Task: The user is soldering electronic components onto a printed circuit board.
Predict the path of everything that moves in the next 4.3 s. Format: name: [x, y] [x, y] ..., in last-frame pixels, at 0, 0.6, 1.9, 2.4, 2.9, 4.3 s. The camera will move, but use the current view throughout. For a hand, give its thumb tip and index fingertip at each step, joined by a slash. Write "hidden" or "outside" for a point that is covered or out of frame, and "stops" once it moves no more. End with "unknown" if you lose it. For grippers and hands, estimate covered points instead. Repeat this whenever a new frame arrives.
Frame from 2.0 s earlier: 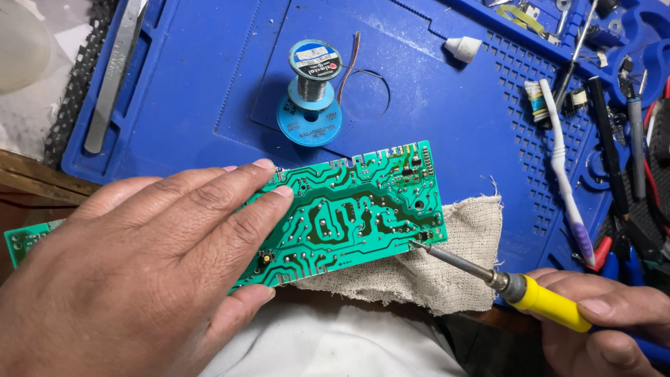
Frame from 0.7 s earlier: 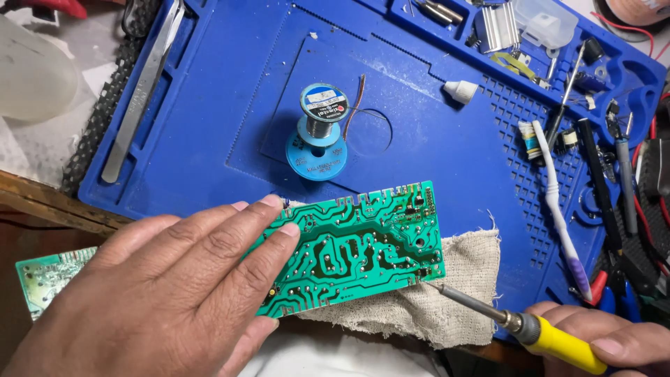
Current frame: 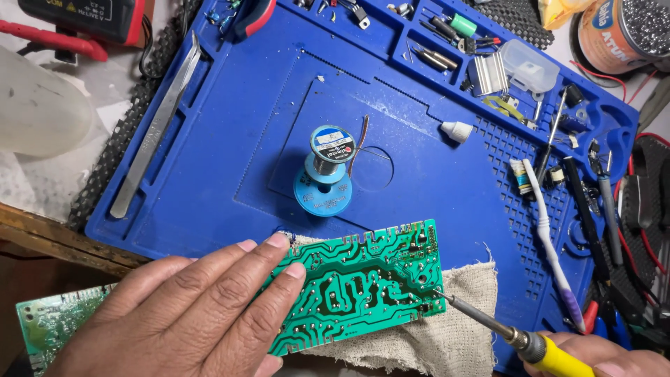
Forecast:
green printed circuit board: [301, 299] [304, 302] [284, 343] [283, 328] stops
yellow and blue soldering iron: [544, 353] [545, 324] [574, 345] [545, 336] [547, 326] [549, 333]
left hand: [288, 360]/[293, 268] [272, 315]/[295, 271] outside/[287, 306] [237, 355]/[282, 288] stops
right hand: outside/[604, 361] [602, 329]/[546, 357] outside/[639, 358] [667, 372]/[604, 342] [664, 357]/[607, 334] [663, 354]/[609, 340]

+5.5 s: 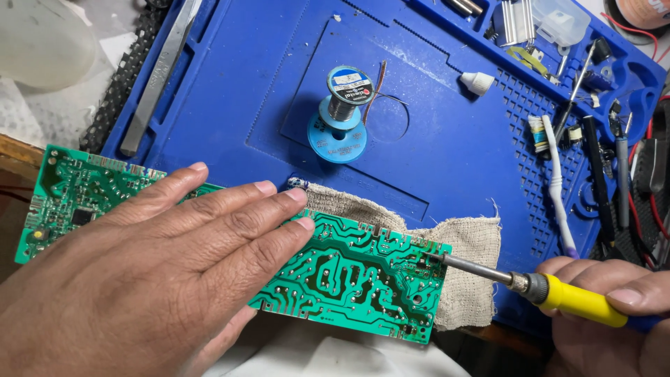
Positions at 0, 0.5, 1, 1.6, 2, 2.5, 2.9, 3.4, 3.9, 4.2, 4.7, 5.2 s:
yellow and blue soldering iron: [555, 293] [547, 297] [551, 293] [552, 293] [552, 292] [554, 281] [551, 281] [551, 279] [550, 281] [550, 281] [554, 282] [556, 280]
right hand: outside/[623, 300] outside/[619, 307] [664, 316]/[622, 302] [663, 320]/[619, 303] [667, 318]/[620, 299] [669, 307]/[621, 290] [666, 312]/[614, 290] [667, 310]/[615, 288] [667, 310]/[612, 290] [664, 308]/[614, 290] stops

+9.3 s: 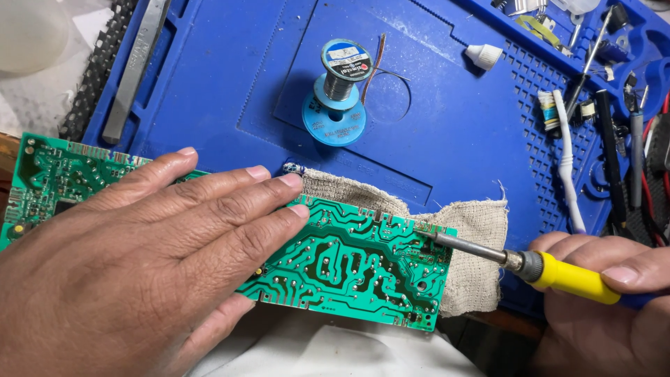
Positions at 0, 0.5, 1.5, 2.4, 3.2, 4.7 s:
yellow and blue soldering iron: [550, 271] [551, 272] [548, 273] [551, 275] [568, 281] [565, 281]
right hand: outside/[618, 282] outside/[618, 281] [661, 301]/[611, 281] outside/[618, 283] outside/[632, 292] [661, 291]/[628, 290]

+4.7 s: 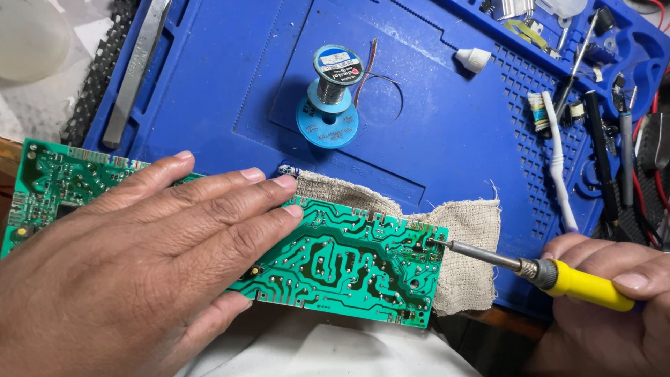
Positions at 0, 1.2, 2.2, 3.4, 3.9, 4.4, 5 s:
right hand: [657, 288]/[625, 288] outside/[628, 287] [665, 294]/[628, 287] [666, 293]/[626, 289] outside/[623, 286] [668, 291]/[626, 287] outside/[625, 288]

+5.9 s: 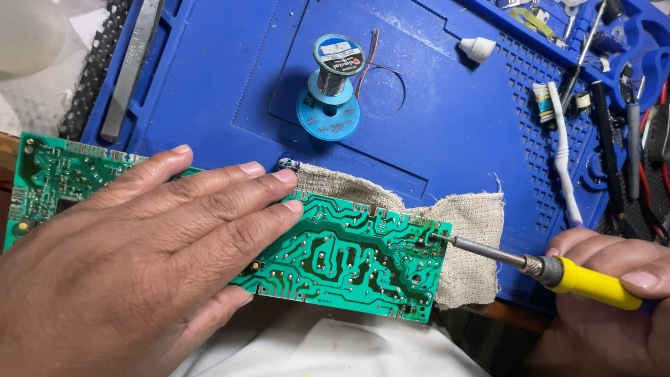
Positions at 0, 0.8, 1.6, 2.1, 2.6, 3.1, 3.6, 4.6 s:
yellow and blue soldering iron: [568, 276] [567, 277] [569, 277] [567, 275] [571, 276] [571, 288] [561, 290] [614, 293]
left hand: [246, 294]/[291, 211] [242, 294]/[290, 208] [241, 294]/[289, 208] [242, 295]/[288, 208] [241, 294]/[289, 208] [240, 298]/[289, 209] [235, 301]/[289, 216] [265, 295]/[299, 218]
right hand: outside/[632, 286] outside/[631, 286] outside/[632, 287] outside/[634, 286] outside/[635, 286] outside/[636, 298] outside/[630, 303] outside

